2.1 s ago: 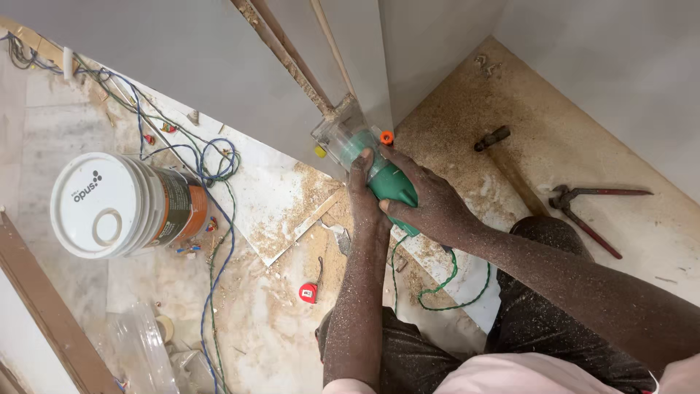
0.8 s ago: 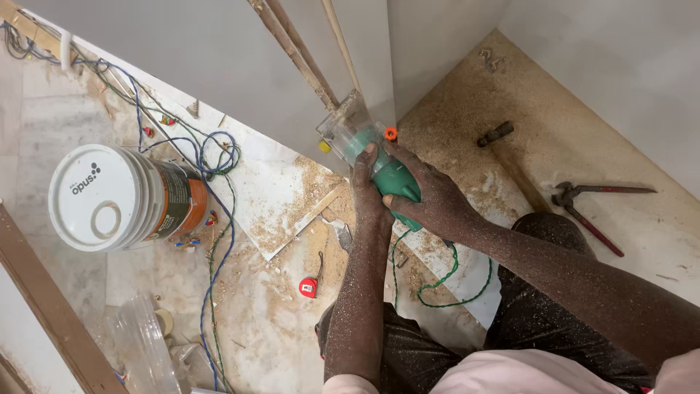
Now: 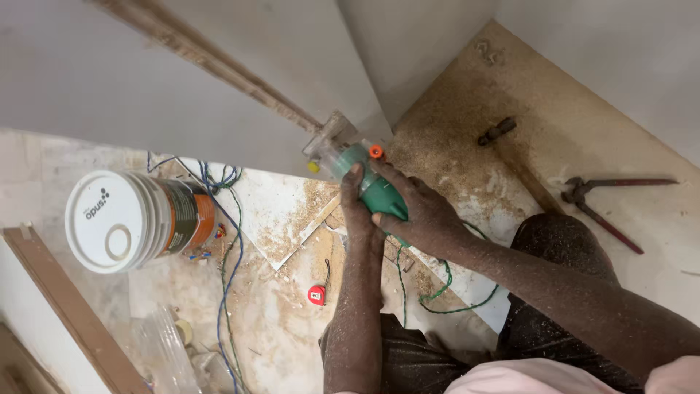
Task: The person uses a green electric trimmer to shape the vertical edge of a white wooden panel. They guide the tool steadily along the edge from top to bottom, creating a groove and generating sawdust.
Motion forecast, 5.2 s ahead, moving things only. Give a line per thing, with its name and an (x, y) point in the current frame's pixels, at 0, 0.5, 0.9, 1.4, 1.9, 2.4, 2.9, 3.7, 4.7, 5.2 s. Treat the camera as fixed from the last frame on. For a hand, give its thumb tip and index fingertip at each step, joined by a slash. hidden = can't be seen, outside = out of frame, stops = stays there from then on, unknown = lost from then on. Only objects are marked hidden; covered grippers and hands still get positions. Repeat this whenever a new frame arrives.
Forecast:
green electric trimmer: (366, 182) (343, 192) (354, 191) (374, 193) (373, 189) (369, 184) (364, 182) (361, 177) (360, 183) (361, 183)
left hand: (357, 170)/(364, 159) (336, 182)/(341, 164) (344, 181)/(353, 165) (354, 166)/(369, 157) (351, 164)/(370, 157) (343, 161)/(367, 156) (341, 160)/(365, 155) (349, 164)/(359, 156) (344, 170)/(357, 160) (345, 171)/(355, 162)
right hand: (375, 221)/(379, 161) (355, 238)/(355, 177) (361, 237)/(366, 173) (418, 182)/(412, 167) (365, 185)/(364, 155) (354, 186)/(353, 157) (350, 183)/(355, 158) (378, 224)/(382, 164) stops

